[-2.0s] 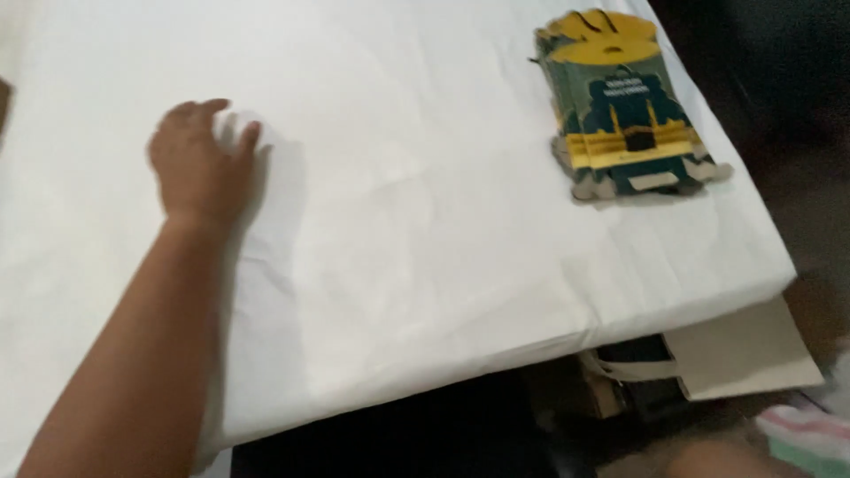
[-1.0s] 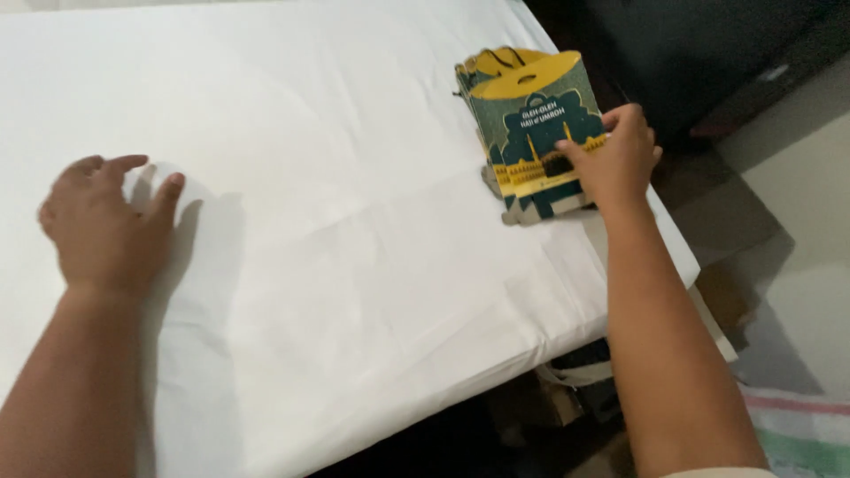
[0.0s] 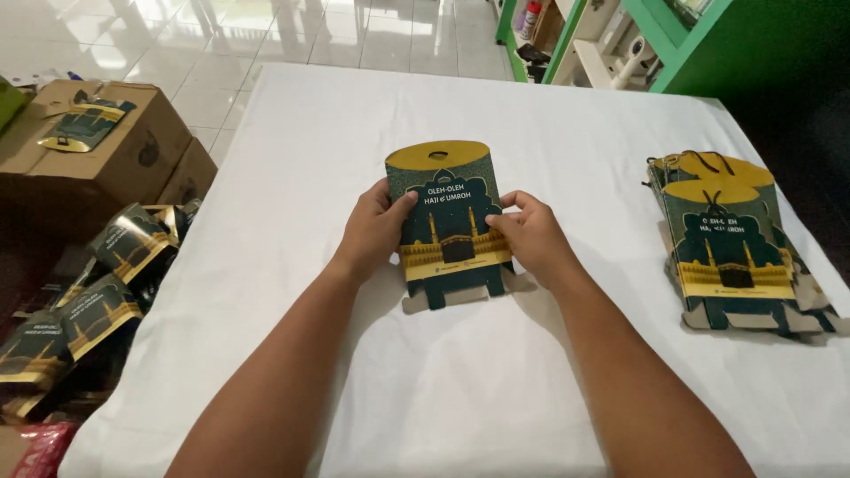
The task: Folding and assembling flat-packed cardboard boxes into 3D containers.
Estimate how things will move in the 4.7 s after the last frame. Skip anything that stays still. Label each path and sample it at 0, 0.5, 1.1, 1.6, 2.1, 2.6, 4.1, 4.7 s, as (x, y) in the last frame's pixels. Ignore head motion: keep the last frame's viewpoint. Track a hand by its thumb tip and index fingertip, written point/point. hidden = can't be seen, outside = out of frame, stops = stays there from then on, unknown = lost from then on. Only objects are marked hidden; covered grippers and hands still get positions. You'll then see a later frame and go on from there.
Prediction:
green and yellow cardboard gift box: (450, 223) (452, 135) (473, 182) (476, 191) (446, 187) (479, 201) (463, 191) (482, 189)
left hand: (417, 190)/(421, 184) (456, 201)/(443, 173) (434, 193)/(440, 173) (488, 238)/(449, 152) (470, 213)/(421, 154) (482, 237)/(410, 149) (429, 177)/(438, 160) (474, 222)/(480, 194)
right hand: (489, 213)/(493, 208) (499, 185)/(503, 182) (506, 188)/(506, 172) (483, 215)/(500, 160) (499, 214)/(551, 139) (507, 208)/(509, 174) (502, 232)/(498, 196) (495, 219)/(500, 194)

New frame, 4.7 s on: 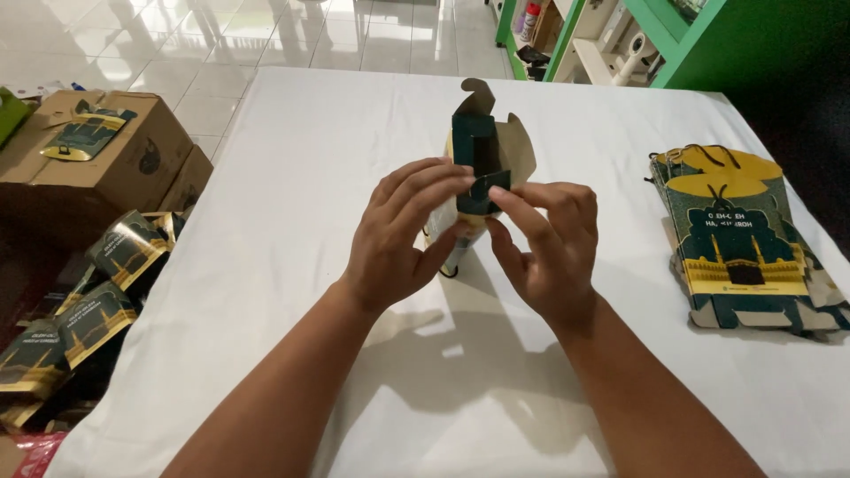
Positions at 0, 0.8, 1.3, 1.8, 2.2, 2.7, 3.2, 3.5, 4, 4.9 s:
green and yellow cardboard gift box: (475, 186) (474, 184) (479, 182) (479, 180) (467, 179) (458, 182) (455, 183) (455, 182) (450, 180) (490, 194)
left hand: (467, 220)/(472, 190) (452, 211)/(455, 209) (454, 221)/(466, 205) (434, 194)/(419, 149) (473, 238)/(490, 215) (477, 239)/(480, 202) (470, 233)/(471, 213) (470, 238)/(463, 233) (463, 234)/(454, 231) (446, 213)/(456, 192)
right hand: (489, 216)/(492, 189) (491, 209)/(487, 209) (458, 230)/(502, 197) (512, 202)/(520, 182) (480, 225)/(472, 210) (477, 236)/(478, 225) (481, 227)/(483, 216) (484, 230)/(469, 217) (478, 233)/(470, 219) (477, 212)/(491, 202)

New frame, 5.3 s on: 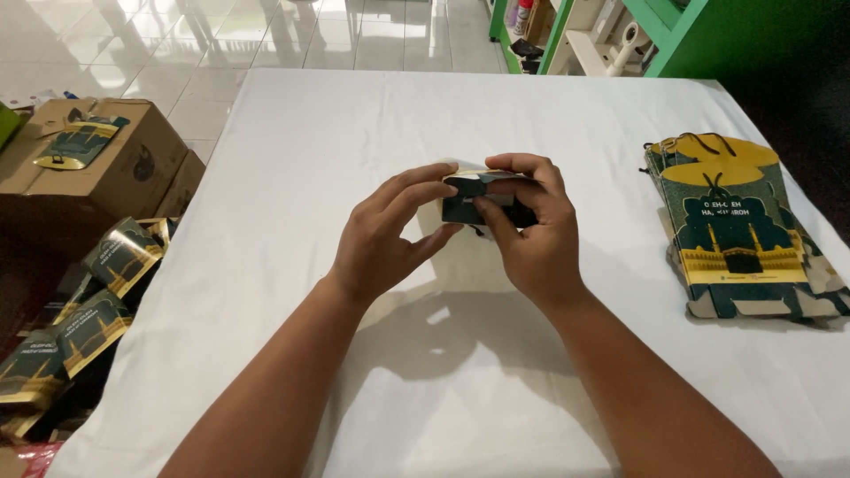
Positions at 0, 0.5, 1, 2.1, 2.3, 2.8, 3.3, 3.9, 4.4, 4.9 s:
green and yellow cardboard gift box: (483, 195) (484, 194) (483, 194) (463, 189) (458, 188) (437, 193) (448, 174) (443, 177) (482, 221) (446, 189)
left hand: (455, 222)/(458, 189) (457, 223)/(458, 198) (459, 226)/(457, 204) (462, 212)/(464, 196) (461, 214)/(461, 197) (447, 214)/(443, 206) (413, 204)/(412, 166) (444, 222)/(423, 154) (471, 278)/(479, 231) (446, 248)/(432, 188)
right hand: (476, 203)/(483, 202) (479, 212)/(487, 216) (484, 202)/(488, 207) (494, 192)/(496, 176) (481, 197)/(481, 183) (457, 223)/(459, 180) (483, 198)/(487, 165) (457, 233)/(466, 178) (520, 196)/(518, 189) (466, 225)/(477, 155)

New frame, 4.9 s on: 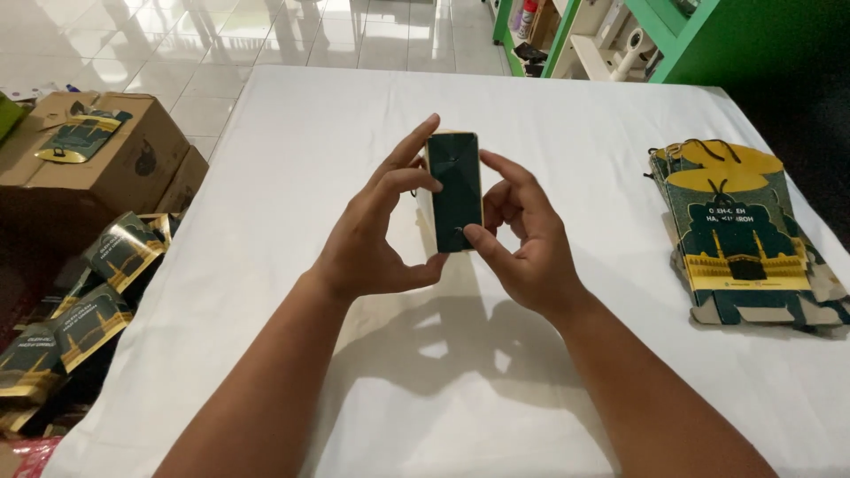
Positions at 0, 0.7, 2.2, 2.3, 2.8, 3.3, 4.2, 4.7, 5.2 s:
green and yellow cardboard gift box: (452, 191) (473, 212) (462, 188) (458, 187) (467, 176) (456, 180) (507, 148) (456, 192) (460, 199)
left hand: (451, 249)/(438, 190) (474, 269)/(456, 225) (457, 207)/(419, 135) (450, 202)/(430, 154) (438, 204)/(437, 166) (433, 207)/(435, 156) (460, 210)/(421, 153) (458, 236)/(423, 163) (463, 251)/(436, 168)
right hand: (470, 227)/(483, 158) (484, 215)/(500, 190) (483, 215)/(504, 160) (480, 216)/(508, 161) (493, 205)/(507, 183) (480, 211)/(496, 179) (524, 174)/(540, 142) (472, 226)/(479, 162) (574, 161)/(523, 162)

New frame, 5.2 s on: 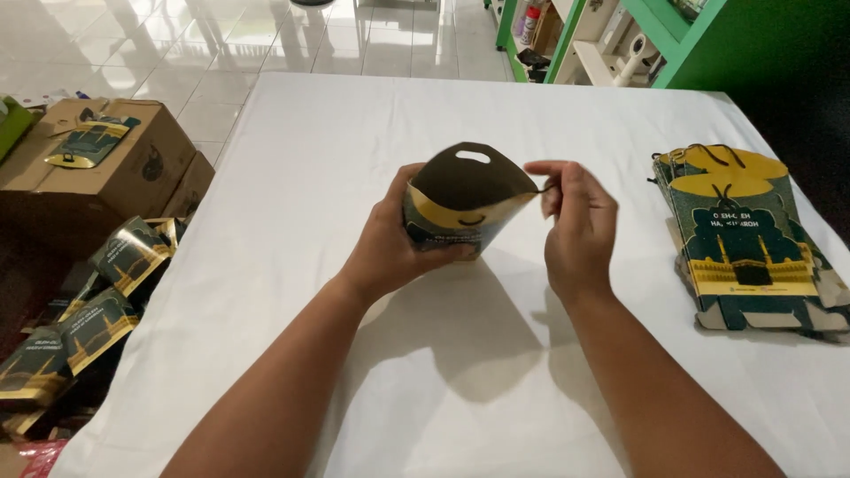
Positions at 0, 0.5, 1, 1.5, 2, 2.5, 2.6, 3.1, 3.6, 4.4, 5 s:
green and yellow cardboard gift box: (465, 203) (477, 212) (455, 206) (456, 210) (460, 212) (459, 211) (458, 211) (441, 188) (455, 238) (462, 205) (463, 218)
left hand: (467, 255)/(441, 173) (472, 263)/(455, 185) (477, 251)/(422, 148) (438, 200)/(445, 180) (432, 200)/(422, 178) (430, 200)/(418, 180) (430, 200)/(416, 180) (459, 225)/(436, 158) (460, 239)/(459, 215) (441, 207)/(449, 181) (467, 218)/(455, 211)
right hand: (578, 167)/(527, 167) (506, 210)/(520, 192) (490, 208)/(493, 163) (500, 202)/(499, 166) (495, 207)/(506, 176) (493, 204)/(507, 175) (497, 202)/(508, 171) (479, 254)/(495, 169) (474, 229)/(473, 190) (514, 197)/(479, 172) (468, 215)/(464, 209)

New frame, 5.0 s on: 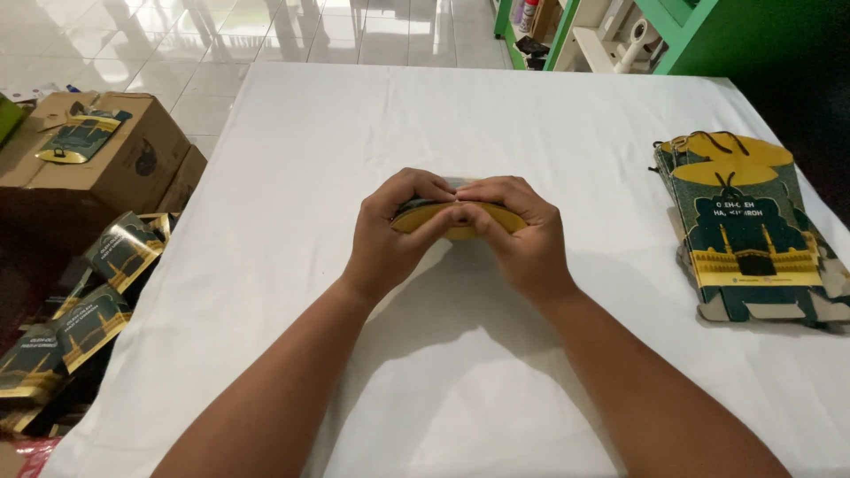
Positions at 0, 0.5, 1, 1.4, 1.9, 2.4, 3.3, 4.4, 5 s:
green and yellow cardboard gift box: (458, 210) (461, 213) (460, 209) (454, 213) (466, 216) (446, 176) (449, 174) (401, 139) outside
left hand: (463, 209)/(450, 202) (472, 234)/(457, 196) (461, 234)/(456, 205) (466, 235)/(462, 206) (464, 234)/(463, 206) (430, 197)/(395, 143) (464, 198)/(431, 148) (400, 200)/(373, 174) outside
right hand: (464, 206)/(460, 200) (477, 195)/(465, 200) (473, 213)/(483, 192) (464, 215)/(470, 212) (482, 241)/(481, 244) (479, 219)/(499, 152) (457, 213)/(469, 157) (493, 192)/(473, 193) (463, 207)/(444, 234)

